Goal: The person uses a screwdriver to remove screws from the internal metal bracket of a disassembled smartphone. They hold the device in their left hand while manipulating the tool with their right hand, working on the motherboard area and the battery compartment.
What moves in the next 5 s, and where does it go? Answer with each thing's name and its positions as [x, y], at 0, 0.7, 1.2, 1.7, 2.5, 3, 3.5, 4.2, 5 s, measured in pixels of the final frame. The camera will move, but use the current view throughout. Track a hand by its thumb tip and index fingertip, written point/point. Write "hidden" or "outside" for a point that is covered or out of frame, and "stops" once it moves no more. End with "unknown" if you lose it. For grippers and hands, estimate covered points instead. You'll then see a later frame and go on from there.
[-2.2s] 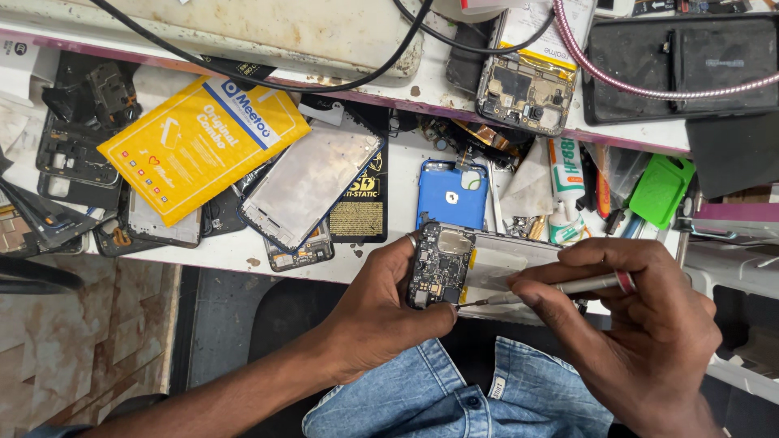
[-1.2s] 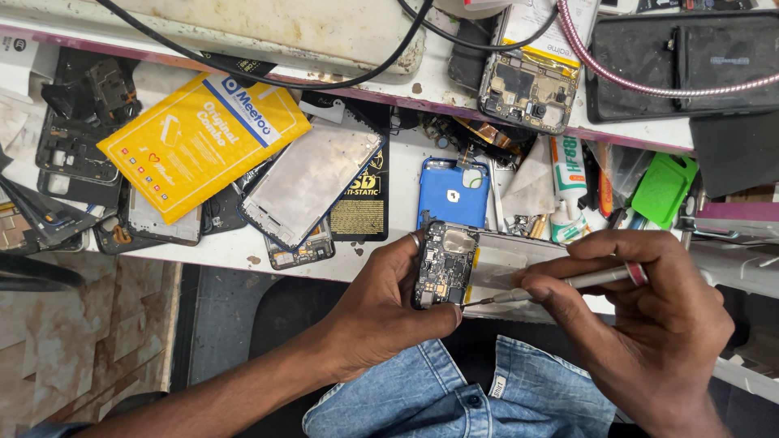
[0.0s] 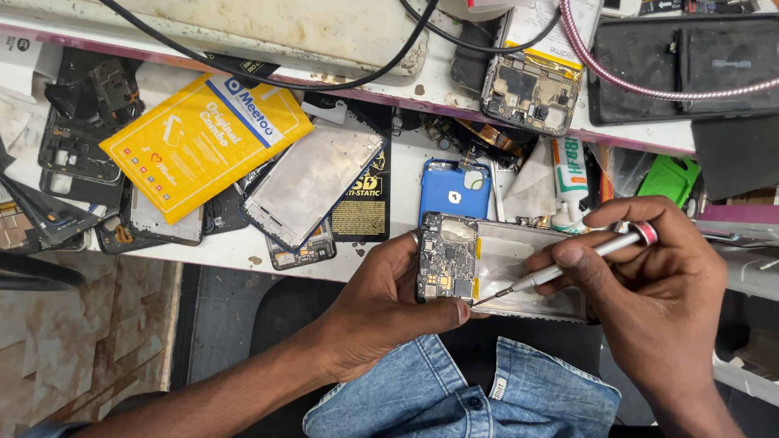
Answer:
disassembled smartphone chassis: [504, 268] [503, 267] [504, 266] [504, 266] [498, 261] [489, 254] [486, 248] [479, 237] [474, 233]
silver screwdriver with red cap: [567, 264] [562, 263] [561, 261] [560, 261] [573, 294] [548, 308] [539, 294] [531, 287] [522, 289]
left hand: [464, 313]/[472, 254] [465, 317]/[474, 251] [468, 316]/[474, 252] [465, 314]/[472, 253] [462, 307]/[470, 247] [452, 298]/[466, 244] [457, 291]/[466, 242] [448, 280]/[456, 233] [440, 279]/[455, 230]
right hand: [573, 243]/[593, 223] [565, 240]/[578, 220] [565, 240]/[576, 218] [564, 238]/[575, 217] [548, 290]/[594, 266] [523, 313]/[558, 277] [512, 314]/[539, 265] [520, 307]/[537, 255] [504, 320]/[533, 286]

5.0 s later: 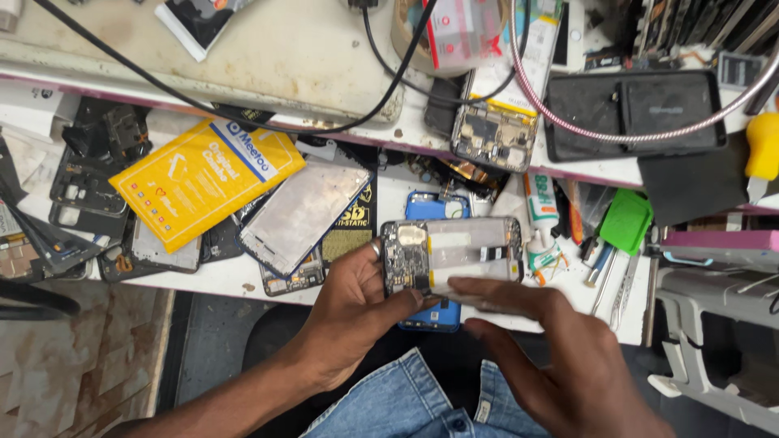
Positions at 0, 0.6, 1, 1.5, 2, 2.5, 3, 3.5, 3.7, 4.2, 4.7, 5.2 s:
disassembled smartphone chassis: [452, 255] [450, 261] [464, 249] [487, 266] [440, 373] [339, 270] [363, 289] [388, 314] [407, 326] [427, 349] [425, 347] [432, 347]
silver screwdriver with red cap: [493, 304] [492, 307] [616, 277] [623, 305] [535, 316] [476, 302] [515, 292] [559, 281] [584, 293] [541, 305] [553, 312] [541, 306]
black phone speaker bracket: hidden hidden hidden hidden [415, 269] [415, 269] [417, 279] [491, 263] [508, 269] [497, 306] [508, 311] [455, 285]
left hand: [423, 299]/[435, 253] [422, 303]/[434, 260] [428, 293]/[430, 244] [434, 329]/[434, 252] [418, 273]/[504, 348] [273, 174]/[387, 211] [325, 196]/[410, 246] [360, 223]/[434, 262] [400, 255]/[445, 274] [445, 294]/[470, 305] [429, 287]/[457, 297] [405, 275]/[463, 292]
right hand: [479, 333]/[501, 300] [485, 324]/[503, 309] [600, 270]/[650, 246] [570, 267]/[553, 256] [507, 315]/[499, 318] [441, 303]/[445, 268] [421, 295]/[425, 260] [518, 302]/[511, 266] [533, 291]/[521, 257] [514, 316]/[491, 292] [515, 304]/[502, 265] [492, 288]/[489, 272]

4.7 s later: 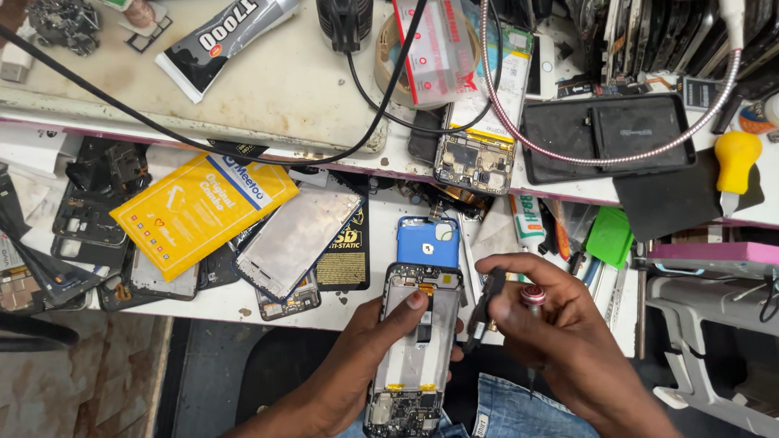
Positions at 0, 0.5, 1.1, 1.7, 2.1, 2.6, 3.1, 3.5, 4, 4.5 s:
disassembled smartphone chassis: [415, 353] [422, 353] [427, 352] [427, 357] [428, 362] [431, 357] [426, 365] [429, 350] [433, 344] [442, 328]
silver screwdriver with red cap: [533, 314] [523, 311] [525, 303] [523, 310] [514, 310] [512, 322] [510, 319] [505, 308] [514, 309] [525, 296]
black phone speaker bracket: [484, 309] [438, 290] [436, 282] [441, 291] [443, 291] [439, 308] [435, 306] [435, 299] [439, 300] [441, 291]
left hand: [416, 294]/[444, 304] [394, 284]/[450, 300] [407, 285]/[460, 312] [418, 295]/[454, 322] [420, 295]/[460, 326] [448, 328]/[452, 338] [442, 324]/[452, 332] [420, 304]/[439, 311] [421, 308]/[440, 320] [420, 307]/[452, 302]
right hand: [497, 308]/[485, 273] [477, 295]/[474, 281] [474, 302]/[480, 293] [473, 307]/[485, 300] [473, 314]/[462, 298] [468, 333]/[466, 327] [467, 333]/[461, 321] [467, 325]/[464, 314] [474, 327]/[471, 315] [486, 316]/[478, 300]

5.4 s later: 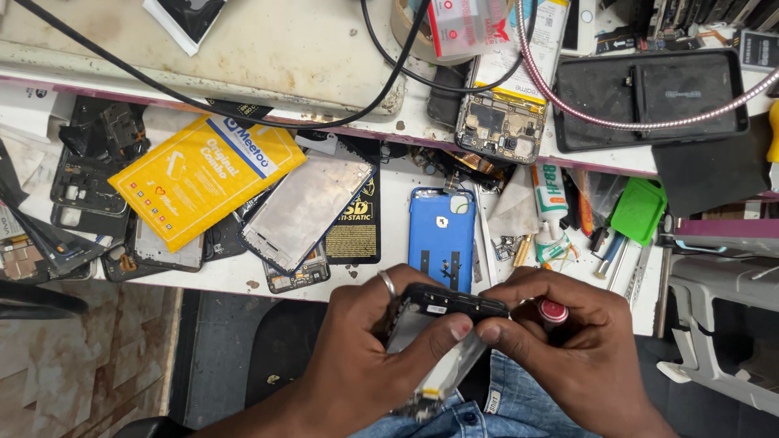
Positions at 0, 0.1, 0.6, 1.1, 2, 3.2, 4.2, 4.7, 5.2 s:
disassembled smartphone chassis: [436, 350] [431, 358] [405, 360] [389, 350] [392, 350] [398, 355] stops
silver screwdriver with red cap: [551, 318] [556, 306] [583, 246] [512, 247] [499, 248] [532, 251] [534, 253] [536, 268] [498, 294]
black phone speaker bracket: [453, 304] [448, 300] [423, 282] [400, 263] [404, 268] [410, 272] stops
left hand: [460, 325]/[445, 316] [453, 317]/[448, 309] [439, 298]/[446, 300] [417, 275]/[424, 276] [422, 277]/[429, 280] [429, 285]/[435, 285] [428, 287]/[437, 286] [432, 285]/[437, 289] [433, 288]/[433, 292]
right hand: [488, 328]/[487, 307] [507, 304]/[504, 283] [614, 207]/[618, 205] [510, 249]/[541, 230] [490, 251]/[519, 242] [536, 245]/[566, 232] [534, 247]/[565, 234] [527, 266]/[566, 251] [495, 308]/[534, 291]

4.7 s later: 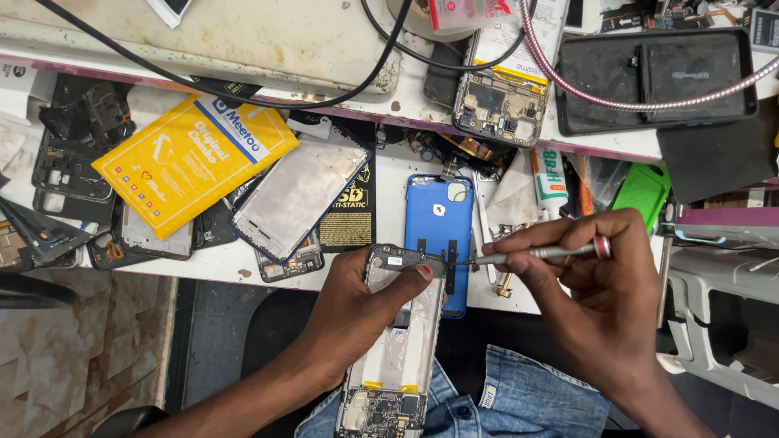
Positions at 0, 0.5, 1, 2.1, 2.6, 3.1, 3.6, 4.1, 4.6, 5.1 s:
silver screwdriver with red cap: [536, 254] [496, 281] [509, 274] [521, 240] [504, 238] [521, 232] [535, 240] [531, 241] [532, 244] [555, 256]
left hand: [428, 272]/[433, 276] [430, 275]/[430, 279] [427, 278]/[428, 280] [423, 272]/[419, 277] [423, 269]/[423, 273] [422, 268]/[424, 275] [423, 268]/[432, 269] [426, 269]/[433, 274] [435, 275]/[438, 274] [441, 283]/[435, 275]
right hand: [527, 253]/[567, 237] [493, 296]/[534, 278] [492, 289]/[522, 249] [510, 245]/[534, 225] [497, 246]/[513, 227] [516, 236]/[537, 217] [537, 233]/[555, 217] [529, 236]/[547, 220] [528, 238]/[546, 222] [547, 254]/[583, 233]

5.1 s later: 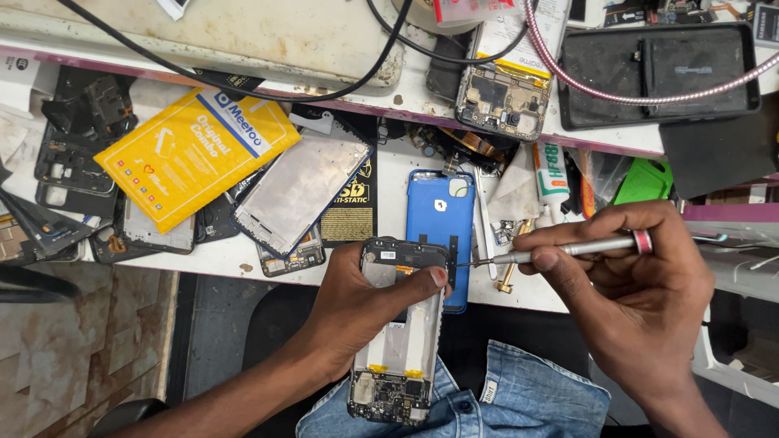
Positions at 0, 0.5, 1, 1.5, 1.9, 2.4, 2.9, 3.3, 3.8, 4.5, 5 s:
silver screwdriver with red cap: [557, 252] [563, 258] [550, 285] [545, 293] [512, 301] [511, 290] [508, 277] [506, 274] [501, 271] [518, 240] [503, 240]
black phone speaker bracket: [405, 253] [402, 255] [403, 254] [404, 257] [405, 258] [402, 257] [398, 256] [398, 259] [401, 261] [389, 248] [394, 251]
left hand: [443, 278]/[437, 271] [440, 279]/[436, 265] [439, 278]/[440, 269] [440, 282]/[442, 273] [439, 281]/[441, 275] [434, 277]/[439, 271] [430, 274]/[432, 269] [430, 278]/[432, 275] [432, 280]/[434, 277] [420, 265]/[423, 262] [427, 269]/[430, 267]
right hand: [550, 250]/[586, 229] [556, 254]/[596, 235] [539, 283]/[582, 273] [522, 291]/[570, 280] [499, 311]/[528, 310] [484, 314]/[519, 273] [491, 284]/[518, 243] [486, 297]/[520, 240] [486, 285]/[511, 243] [506, 247]/[534, 226] [497, 248]/[512, 229]

